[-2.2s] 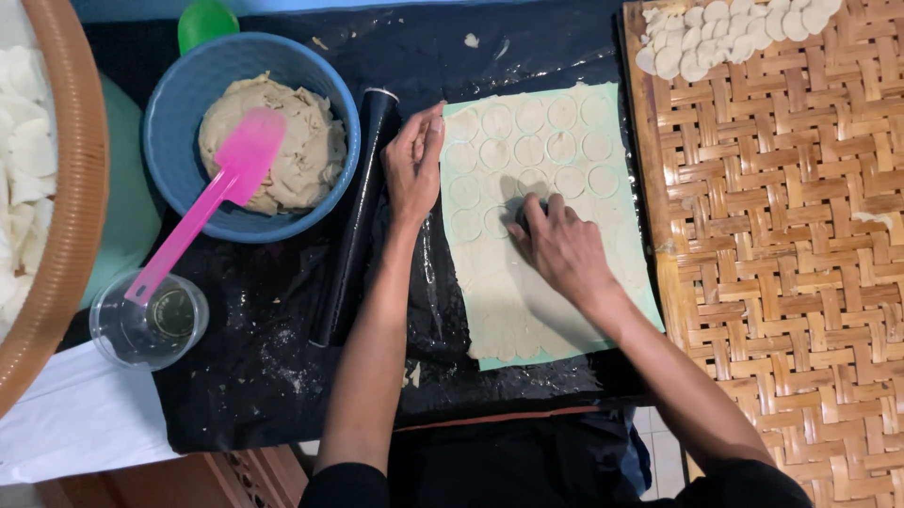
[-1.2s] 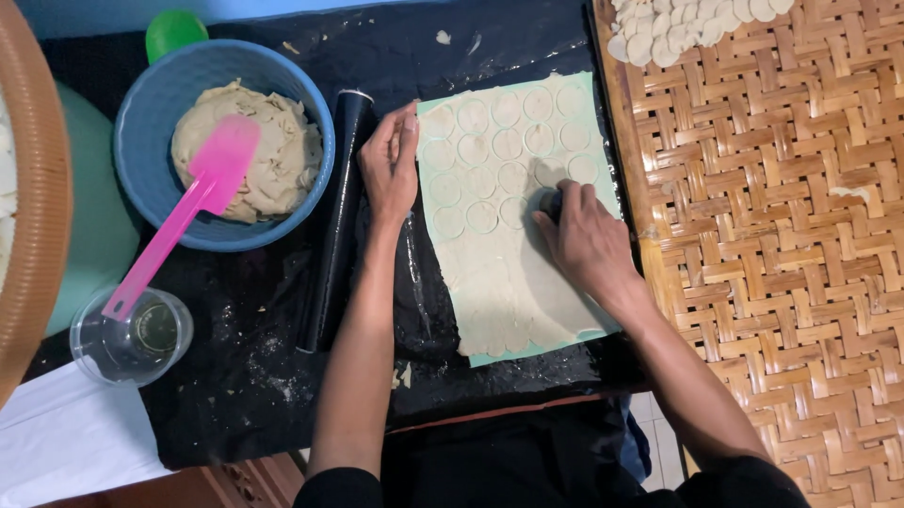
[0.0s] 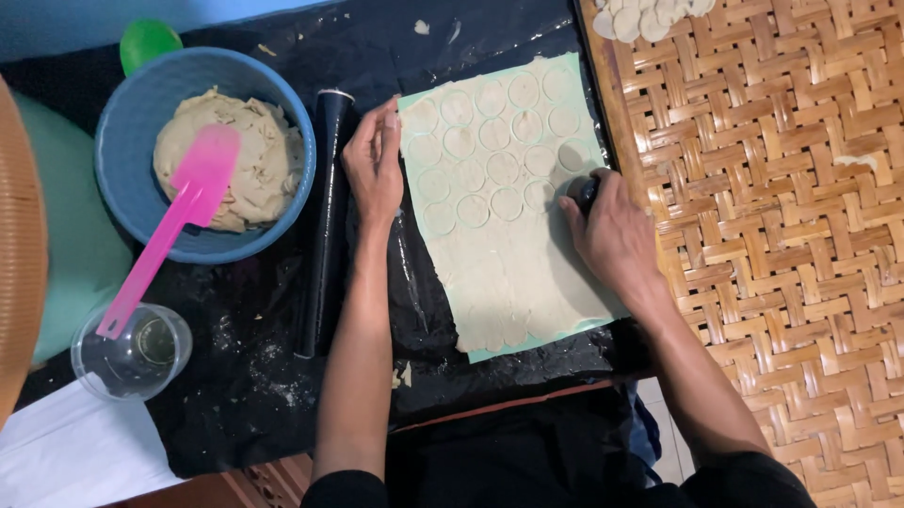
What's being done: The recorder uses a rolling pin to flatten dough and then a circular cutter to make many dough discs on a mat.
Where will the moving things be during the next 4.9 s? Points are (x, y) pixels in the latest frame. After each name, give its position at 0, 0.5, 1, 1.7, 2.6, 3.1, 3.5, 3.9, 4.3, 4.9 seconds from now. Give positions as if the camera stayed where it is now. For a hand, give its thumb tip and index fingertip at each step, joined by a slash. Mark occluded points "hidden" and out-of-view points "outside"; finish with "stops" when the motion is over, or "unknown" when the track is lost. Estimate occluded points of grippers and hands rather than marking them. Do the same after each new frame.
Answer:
small black circular cutter: (582, 192) (566, 190) (582, 232) (438, 247) (475, 229) (467, 241) (466, 241) (469, 235) (518, 237) (505, 230)
right hand: (563, 200)/(601, 174) (550, 193)/(583, 175) (567, 227)/(597, 218) (423, 267)/(448, 229) (457, 241)/(484, 215) (450, 257)/(475, 224) (449, 262)/(467, 229) (453, 250)/(478, 222) (503, 245)/(533, 217) (490, 233)/(519, 214)

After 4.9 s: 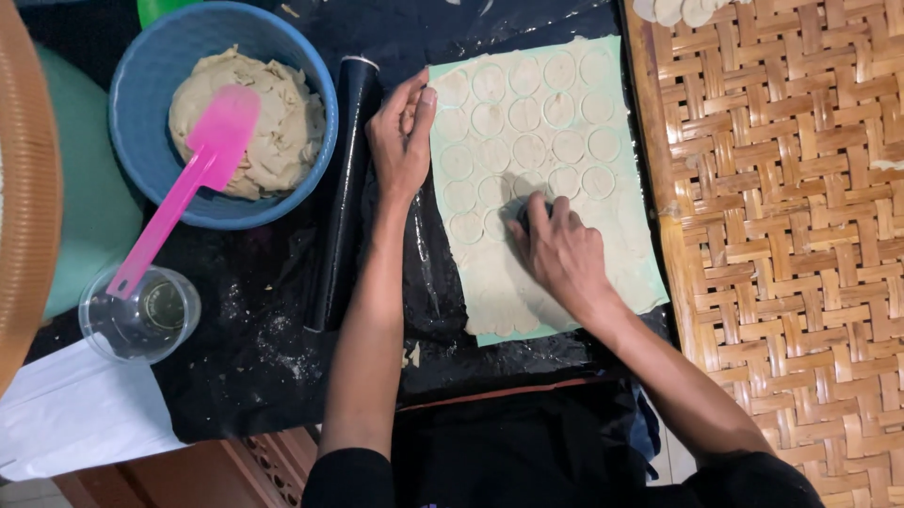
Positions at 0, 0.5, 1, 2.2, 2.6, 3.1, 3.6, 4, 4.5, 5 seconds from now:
small black circular cutter: (531, 217) (535, 216) (535, 216) (577, 225) (557, 207) (555, 209) (558, 212) (612, 203) (605, 214) (598, 214)
left hand: (430, 92)/(430, 72) (426, 90)/(420, 61) (426, 106)/(409, 70) (422, 54)/(425, 60) stops
right hand: (516, 219)/(547, 202) (514, 229)/(544, 209) (512, 223)/(546, 200) (558, 231)/(589, 206) (535, 214)/(570, 200) (536, 216)/(569, 196) (536, 220)/(570, 196) (584, 206)/(617, 189) (586, 224)/(626, 199) (580, 222)/(610, 206)

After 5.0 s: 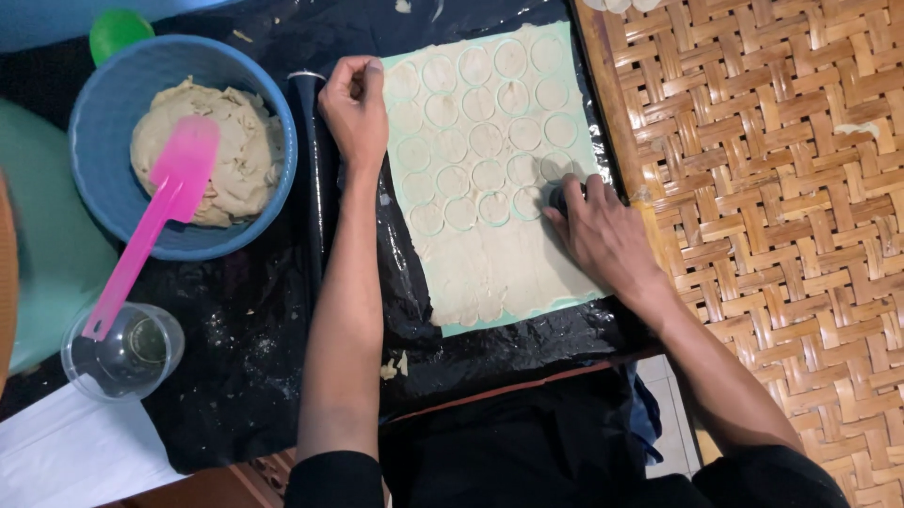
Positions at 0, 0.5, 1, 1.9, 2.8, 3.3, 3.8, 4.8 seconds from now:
small black circular cutter: (562, 199) (560, 196) (560, 197) (584, 292) (437, 222) (421, 219) (423, 218) (432, 214)
green mat with rolled dough sheet: (499, 176) (499, 176) (499, 176) (489, 171) (484, 148) stops
left hand: (375, 62)/(378, 70) (375, 63)/(378, 71) (373, 64)/(378, 70) (458, 258)/(408, 204) (449, 307)/(397, 288) stops
right hand: (545, 210)/(573, 190) (544, 203)/(578, 179) (541, 203)/(578, 179) (574, 302)/(594, 279) (423, 240)/(445, 204) (407, 228)/(439, 204) (412, 232)/(434, 201) (417, 232)/(438, 198)

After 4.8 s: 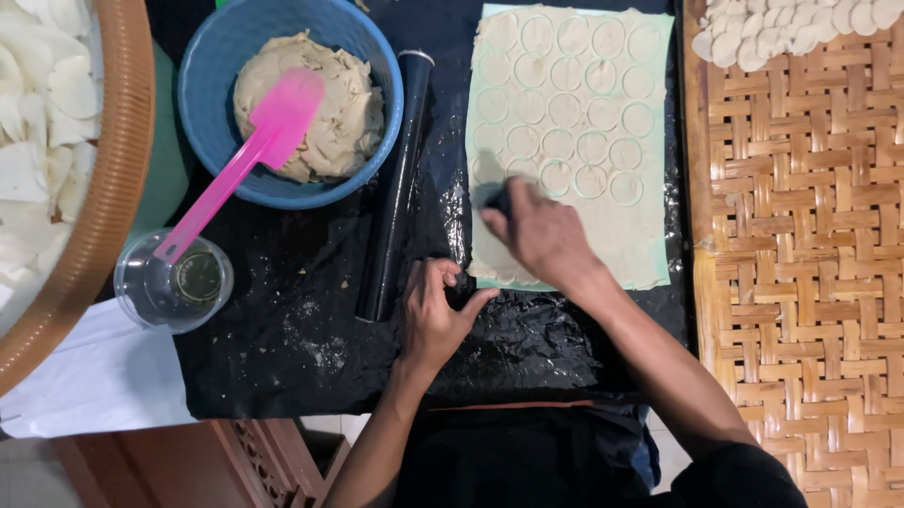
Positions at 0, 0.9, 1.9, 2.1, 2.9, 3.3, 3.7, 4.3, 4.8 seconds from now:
small black circular cutter: (501, 203) (527, 204) (527, 210) (527, 211) (564, 216) (561, 216) (560, 214) (562, 214) (572, 211)
right hand: (483, 217)/(510, 189) (508, 211)/(541, 201) (511, 218)/(539, 194) (507, 223)/(535, 200) (547, 228)/(576, 200) (545, 219)/(576, 205) (543, 226)/(569, 197) (540, 228)/(569, 203) (554, 218)/(584, 205)

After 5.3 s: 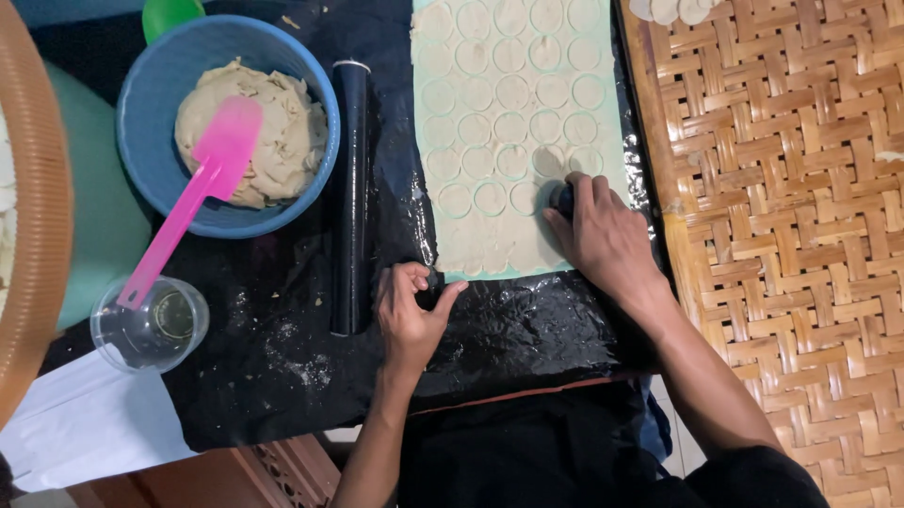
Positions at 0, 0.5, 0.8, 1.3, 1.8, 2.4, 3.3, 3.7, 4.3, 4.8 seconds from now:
small black circular cutter: (564, 200) (558, 193) (559, 190) (559, 194) (559, 196) (603, 200) (597, 194) (596, 197) (653, 189) (510, 218)
right hand: (545, 212)/(576, 182) (544, 194)/(577, 182) (539, 194)/(571, 178) (537, 210)/(565, 178) (543, 203)/(574, 178) (585, 208)/(620, 191) (574, 206)/(605, 186) (576, 199)/(615, 186) (647, 184)/(672, 177) (498, 224)/(528, 196)

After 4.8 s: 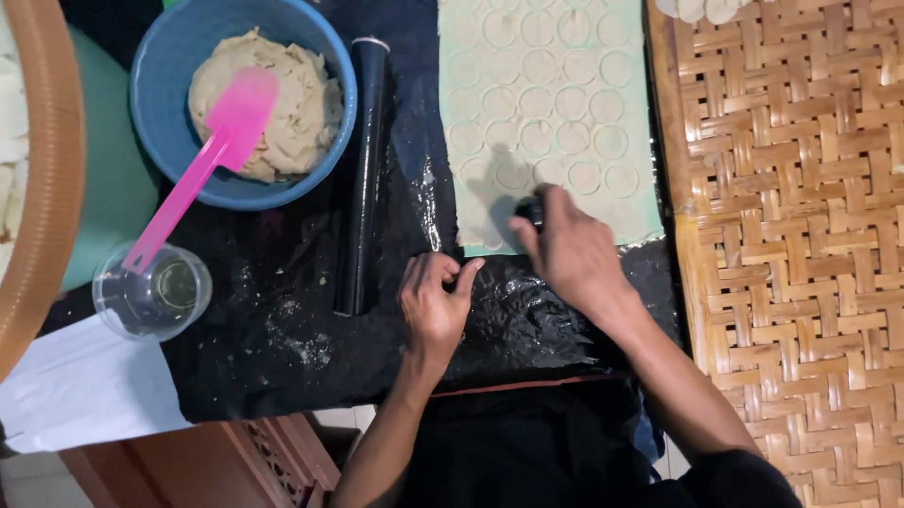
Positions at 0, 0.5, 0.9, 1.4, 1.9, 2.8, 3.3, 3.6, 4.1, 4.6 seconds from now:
small black circular cutter: (531, 212) (471, 212) (469, 210) (472, 213) (475, 213) (512, 210) (510, 210) (511, 209) (511, 209) (560, 207)
right hand: (520, 217)/(550, 191) (455, 231)/(474, 195) (455, 234)/(471, 200) (462, 227)/(483, 194) (460, 227)/(486, 198) (492, 222)/(527, 205) (499, 218)/(527, 191) (499, 218)/(526, 192) (493, 224)/(520, 203) (549, 215)/(573, 189)

